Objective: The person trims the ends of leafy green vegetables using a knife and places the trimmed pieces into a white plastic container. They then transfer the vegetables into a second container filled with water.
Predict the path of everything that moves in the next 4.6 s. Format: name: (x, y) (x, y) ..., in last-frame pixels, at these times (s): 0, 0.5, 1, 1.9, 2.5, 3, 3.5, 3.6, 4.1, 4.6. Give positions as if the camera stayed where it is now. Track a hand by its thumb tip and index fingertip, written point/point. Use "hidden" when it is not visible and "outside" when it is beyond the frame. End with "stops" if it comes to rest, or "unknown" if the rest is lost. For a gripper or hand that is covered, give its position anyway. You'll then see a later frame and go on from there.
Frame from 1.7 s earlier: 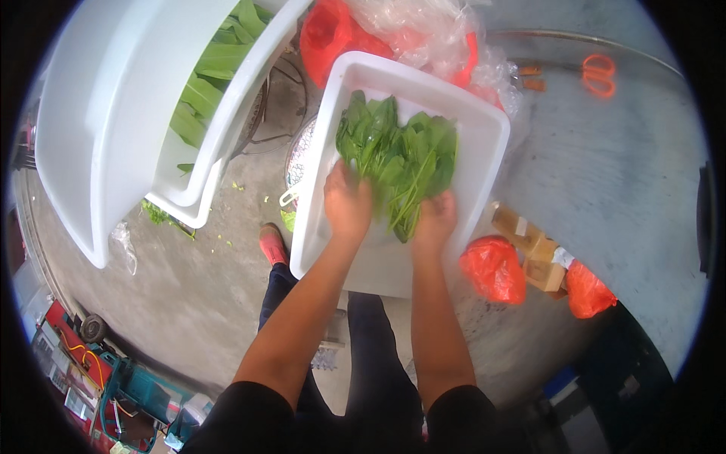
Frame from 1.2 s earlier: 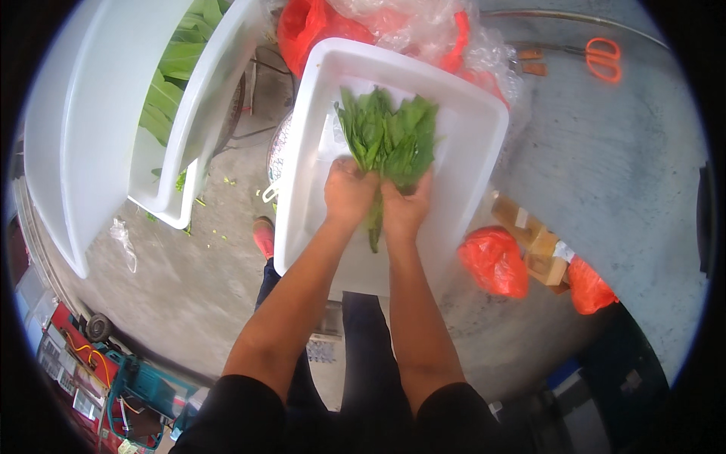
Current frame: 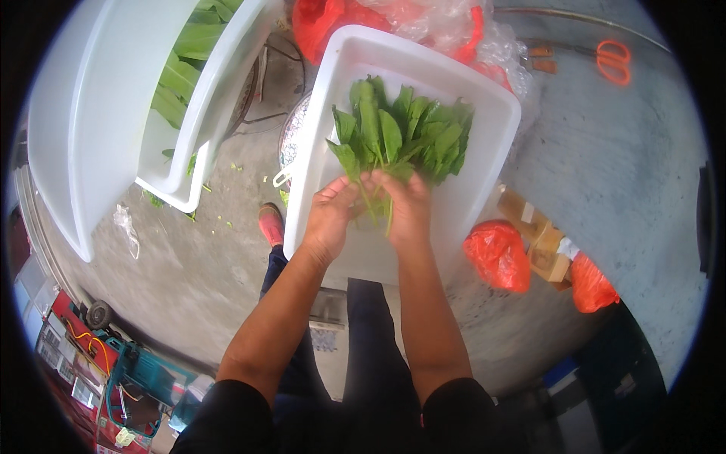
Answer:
small bunch of green leaves: (377, 142) (374, 152) (373, 173) (352, 204) (375, 208) (317, 190) (328, 203) (334, 206) (331, 186) (316, 196)
left hand: (357, 182)/(367, 177) (358, 188)/(367, 190) (358, 213)/(361, 209) (331, 231)/(337, 222) (361, 219)/(363, 222) (334, 218)/(345, 218) (341, 236)/(338, 226) (348, 241)/(344, 227) (332, 236)/(324, 216) (332, 220)/(340, 218)
right hand: (382, 174)/(384, 165) (381, 189)/(383, 173) (376, 200)/(380, 184) (353, 229)/(350, 218) (372, 238)/(376, 224) (413, 222)/(401, 217) (396, 216)/(390, 200) (386, 221)/(381, 204) (397, 224)/(396, 209) (371, 230)/(365, 222)

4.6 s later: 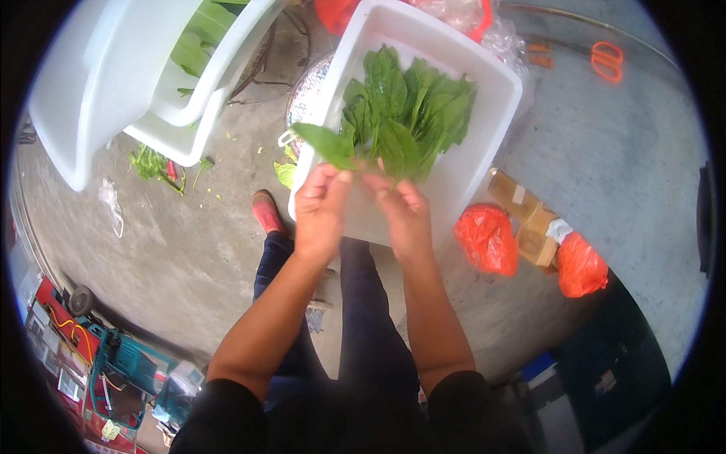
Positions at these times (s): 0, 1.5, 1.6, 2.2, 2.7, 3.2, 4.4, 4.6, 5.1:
small bunch of green leaves: (331, 148) (282, 188) (280, 189) (220, 213) (167, 231) (156, 228) (316, 204) (316, 182) (156, 215)
left hand: (346, 172)/(353, 172) (293, 234)/(292, 228) (291, 235)/(290, 230) (246, 247)/(239, 239) (183, 247)/(187, 247) (170, 233)/(178, 237) (336, 235)/(341, 237) (342, 217)/(342, 214) (175, 234)/(173, 231)
right hand: (382, 188)/(375, 180) (294, 217)/(302, 209) (292, 219)/(300, 210) (239, 234)/(241, 227) (169, 261)/(180, 230) (369, 178)/(365, 166) (396, 136)/(401, 134) (383, 168)/(386, 165) (403, 140)/(413, 140)

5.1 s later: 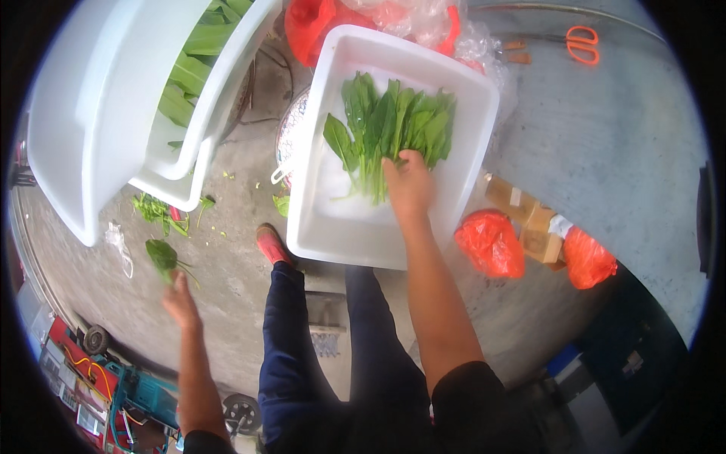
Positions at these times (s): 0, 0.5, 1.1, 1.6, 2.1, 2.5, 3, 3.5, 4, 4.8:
loose pile of leafy greens: (395, 127) (395, 127) (395, 127) (404, 125) (396, 136) (392, 134) (407, 134) stops
small bunch of green leaves: (163, 258) (289, 244) (281, 236) (200, 270) (313, 199) (331, 172) (332, 163) (328, 155) (333, 157) (345, 167)
left hand: (183, 275)/(182, 272) (301, 264)/(303, 257) (279, 283)/(278, 283) (219, 283)/(221, 278) (337, 232)/(330, 217) (364, 208)/(358, 198) (350, 222)/(350, 207) (362, 206)/(356, 203) (363, 212)/(366, 209) (369, 222)/(367, 217)
right hand: (390, 163)/(400, 161) (401, 186)/(397, 183) (363, 184)/(369, 175) (385, 155)/(398, 137) (390, 172)/(395, 156) (381, 178)/(385, 159) (384, 180)/(392, 160) (387, 191)/(393, 171) (395, 195)/(403, 174) (396, 191)/(402, 168)

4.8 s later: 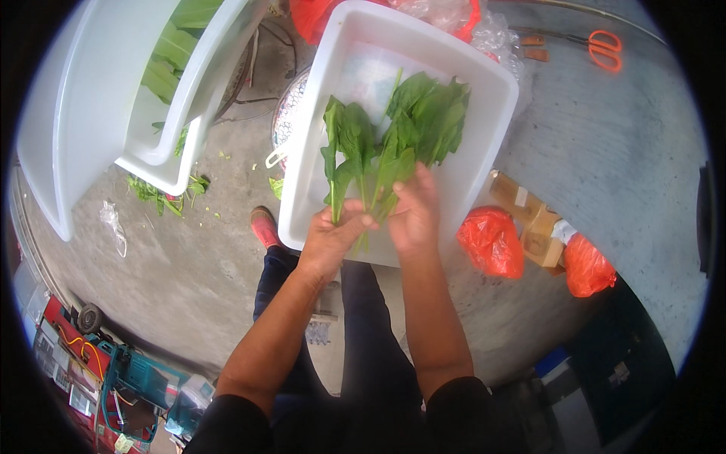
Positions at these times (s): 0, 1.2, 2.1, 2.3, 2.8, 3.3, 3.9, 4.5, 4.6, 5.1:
loose pile of leafy greens: (420, 125) (402, 126) (411, 127) (407, 130) (417, 127) stops
small bunch of green leaves: (346, 153) (274, 200) (267, 216) (255, 210) (283, 183) (243, 230) (247, 234) (227, 273) (234, 267) (242, 273)
sprig of green leaves: hidden hidden hidden hidden hidden (372, 117) (394, 141) (246, 192) (148, 231) (157, 195)
left hand: (368, 215)/(366, 209) (287, 259)/(293, 255) (277, 274)/(281, 269) (284, 260)/(291, 254) (306, 242)/(310, 237) (264, 279)/(269, 275) (266, 279)/(271, 279) (247, 305)/(250, 309) (249, 310)/(249, 318) (261, 309)/(265, 310)
right hand: (400, 183)/(407, 159) (382, 172)/(386, 150) (366, 160)/(375, 155) (373, 170)/(377, 165) (354, 208)/(350, 203) (358, 151)/(365, 147) (371, 158)/(370, 153) (223, 264)/(218, 253) (168, 284)/(161, 256) (354, 154)/(364, 146)

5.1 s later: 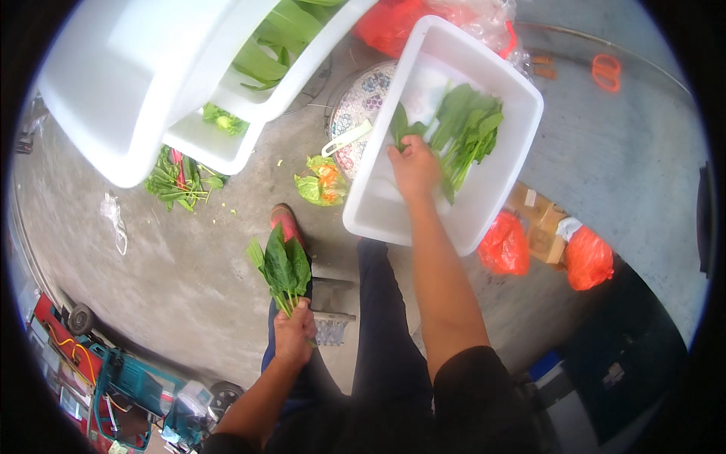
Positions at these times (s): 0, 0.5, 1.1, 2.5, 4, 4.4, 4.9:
loose pile of leafy greens: (465, 131) (465, 131) (465, 131) (450, 130) (435, 118) (441, 120) (446, 124)
small bunch of green leaves: (282, 266) (304, 258) (308, 235) (325, 261) (333, 263) stops
left hand: (303, 303)/(306, 304) (327, 297)/(328, 300) (333, 285)/(334, 278) (346, 300)/(350, 300) (359, 303)/(363, 301) stops
right hand: (399, 151)/(408, 144) (420, 140)/(427, 142) (445, 189)/(434, 186) (445, 158)/(449, 146) (448, 155)/(459, 146) (425, 152)/(435, 143) (454, 166)/(463, 152)

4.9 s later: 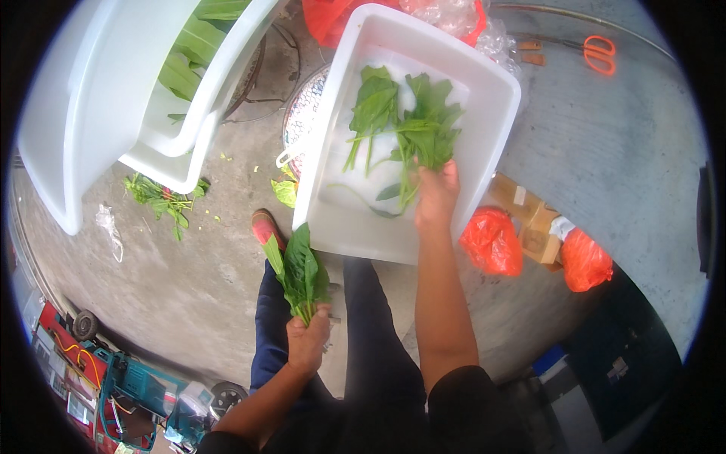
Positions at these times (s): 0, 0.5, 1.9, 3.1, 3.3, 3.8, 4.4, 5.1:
small bunch of green leaves: (299, 272) (299, 271) (302, 270) (299, 268) (298, 269) (300, 269) (300, 268) (310, 218)
left hand: (325, 312)/(329, 310) (325, 312)/(329, 309) (326, 311)/(330, 308) (323, 311)/(326, 309) (322, 310)/(325, 308) (322, 311)/(326, 309) (323, 310)/(327, 308) (334, 263)/(343, 259)
right hand: (422, 168)/(434, 152) (404, 153)/(411, 151) (406, 145)/(416, 128) (417, 146)/(437, 132) (429, 157)/(440, 141) (435, 153)/(442, 148) (415, 164)/(426, 157) (390, 200)/(383, 198)

